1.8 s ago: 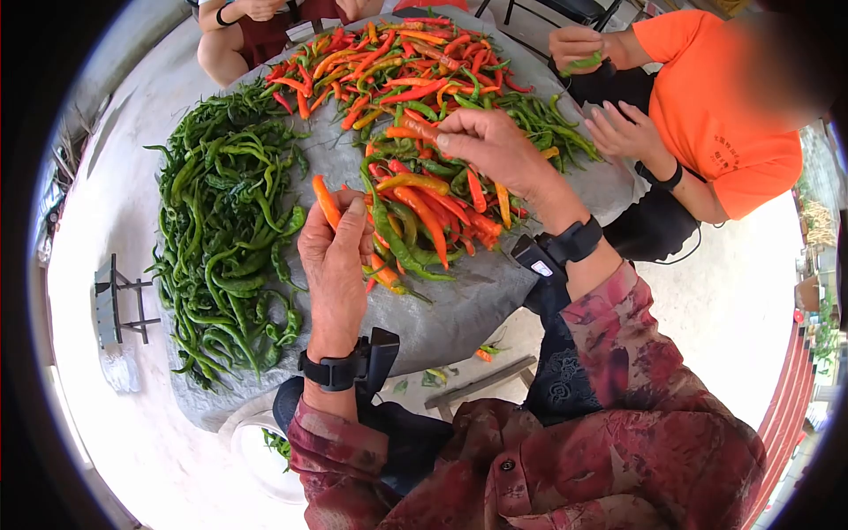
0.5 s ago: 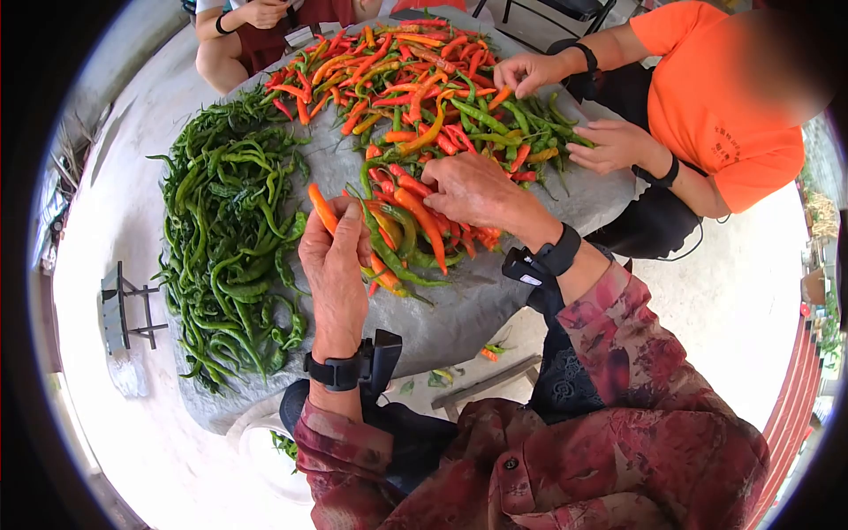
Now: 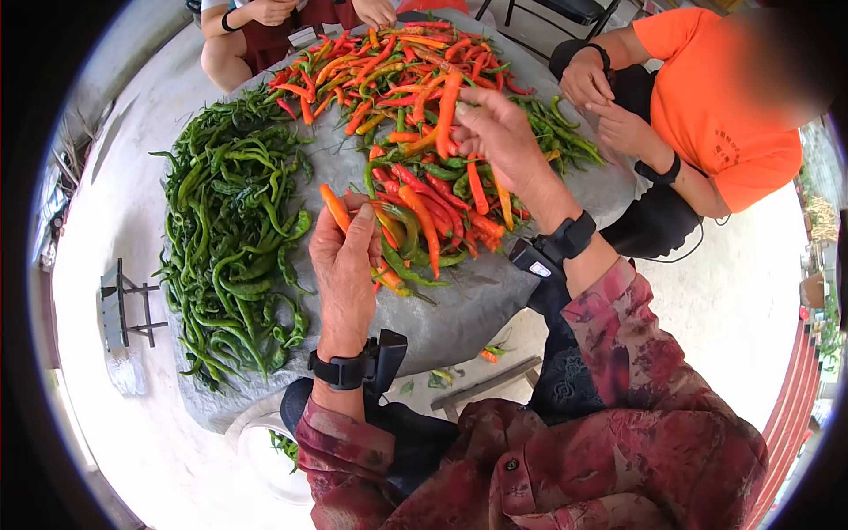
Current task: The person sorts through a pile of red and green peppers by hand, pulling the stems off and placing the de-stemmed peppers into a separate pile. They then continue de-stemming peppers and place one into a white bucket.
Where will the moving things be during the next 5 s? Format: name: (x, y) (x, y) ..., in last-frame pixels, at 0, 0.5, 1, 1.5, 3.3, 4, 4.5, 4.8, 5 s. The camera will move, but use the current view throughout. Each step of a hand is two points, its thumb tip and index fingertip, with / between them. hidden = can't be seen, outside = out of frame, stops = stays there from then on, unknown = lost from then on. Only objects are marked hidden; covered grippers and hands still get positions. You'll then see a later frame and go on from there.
small orange pepper: (335, 208) (345, 207) (315, 209) (311, 210) (311, 210) (314, 210) (316, 210) (317, 209) (309, 209)
long orange-red pepper: (424, 223) (426, 228) (449, 107) (449, 107) hidden hidden hidden hidden hidden
long green pepper: (388, 239) (388, 239) (388, 239) (401, 219) (427, 86) (421, 105) stops
red pepper: hidden hidden hidden hidden (409, 181) (405, 181) (440, 128) (462, 98) (462, 98)
left hand: (364, 208)/(370, 202) (373, 206)/(377, 202) (340, 204)/(348, 198) stops
right hand: (455, 112)/(446, 115) (423, 216)/(431, 204) (459, 115)/(453, 122) (418, 197)/(437, 186) (457, 97)/(444, 95) (420, 191)/(437, 185) (452, 101)/(455, 90) (419, 192)/(410, 185) (421, 185)/(422, 176)

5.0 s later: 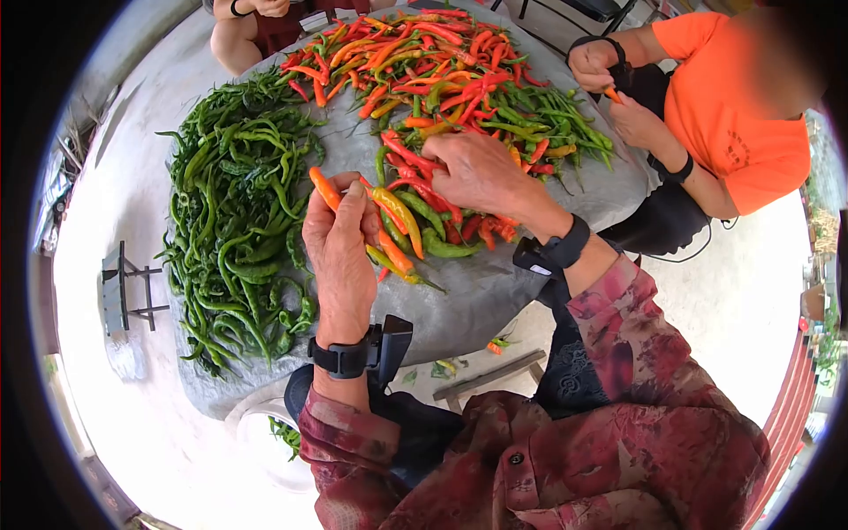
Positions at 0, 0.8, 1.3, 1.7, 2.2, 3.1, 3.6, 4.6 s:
small orange pepper: (325, 189) (361, 182) (356, 194) (305, 199) (357, 189) (381, 190) (453, 103) hidden
bright red pepper: hidden (399, 184) (410, 224) (382, 213) hidden hidden hidden hidden
bent green pepper: hidden hidden hidden hidden hidden hidden (427, 206) (445, 102)
left hand: (356, 184)/(360, 177) (392, 185)/(399, 188) (386, 184)/(388, 183) (336, 185)/(340, 182) (386, 186)/(393, 184) (368, 183)/(405, 173) (327, 181)/(360, 186) (352, 183)/(355, 176)
right hand: (438, 170)/(439, 161) (415, 218)/(429, 211) (420, 219)/(428, 225) (442, 245)/(471, 238) (424, 233)/(423, 217) (407, 226)/(409, 214) (460, 118)/(444, 136) (471, 99)/(462, 116)

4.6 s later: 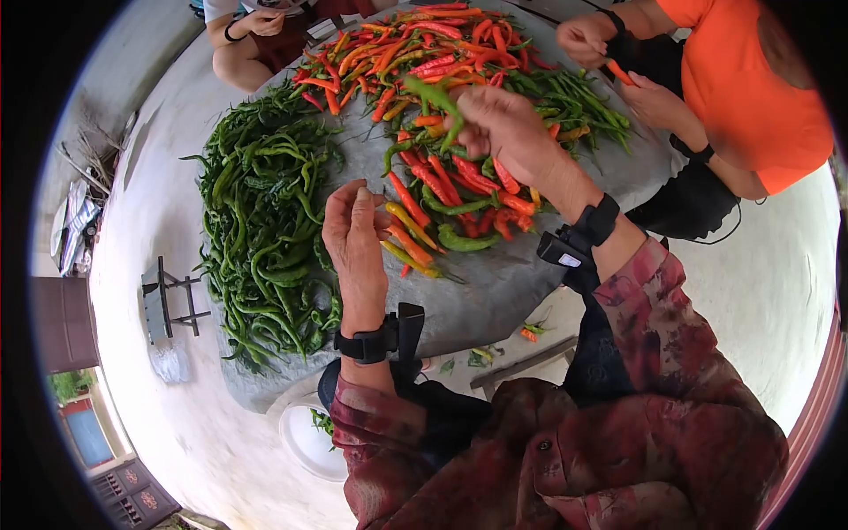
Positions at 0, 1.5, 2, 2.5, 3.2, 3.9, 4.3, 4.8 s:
yellow-green pepper: (409, 224) (419, 211) (452, 74) (452, 74) (452, 74) (452, 74) hidden hidden
tapered orange-red pepper: hidden (375, 203) (398, 202) (419, 207) (460, 58) hidden hidden hidden
small curved green pepper: hidden (395, 160) (395, 160) (395, 160) (395, 160) (375, 174) (363, 146) (363, 146)
slim red pepper: hidden hidden hidden hidden hidden (418, 174) (407, 193) (463, 45)
left hand: (361, 191)/(366, 182) (391, 193)/(388, 192) (376, 186)/(396, 185) (323, 193)/(330, 188) (363, 194)/(369, 186) (366, 193)/(368, 184) (394, 190)/(403, 193) (396, 193)/(393, 178)
right hand: (463, 97)/(459, 114) (423, 233)/(431, 220) (451, 118)/(445, 133) (451, 232)/(462, 228) (435, 201)/(447, 184) (437, 186)/(446, 175) (432, 210)/(436, 195) (468, 88)/(460, 105)

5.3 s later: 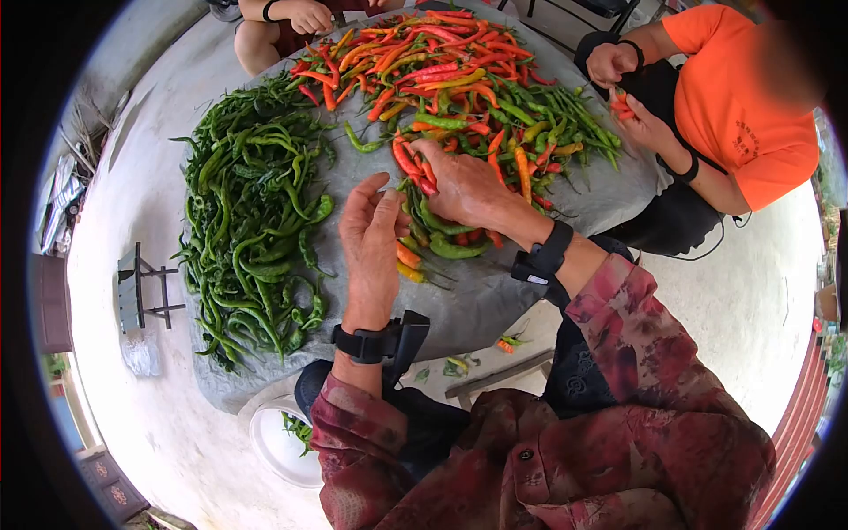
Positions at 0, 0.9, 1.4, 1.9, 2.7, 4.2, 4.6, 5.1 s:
plump red pepper: (424, 170) (491, 136) (473, 121) (465, 121) hidden hidden hidden hidden
pointed orange-red pepper: hidden hidden (453, 253) (452, 237) (487, 84) hidden hidden hidden
yellow-orange pepper: hidden hidden (425, 167) (425, 167) (425, 167) (496, 78) (473, 86) (482, 86)
left hand: (390, 191)/(391, 176) (417, 194)/(413, 181) (414, 200)/(428, 202) (406, 192)/(426, 197) (417, 199)/(426, 202) (458, 161)/(442, 144) (401, 181)/(419, 173) (383, 174)/(408, 167)
right hand: (433, 195)/(417, 142) (481, 157)/(467, 125) (471, 136)/(478, 152) (436, 239)/(457, 228) (437, 161)/(423, 139) (495, 88)/(488, 101) (483, 102)/(478, 120) (431, 213)/(443, 202)

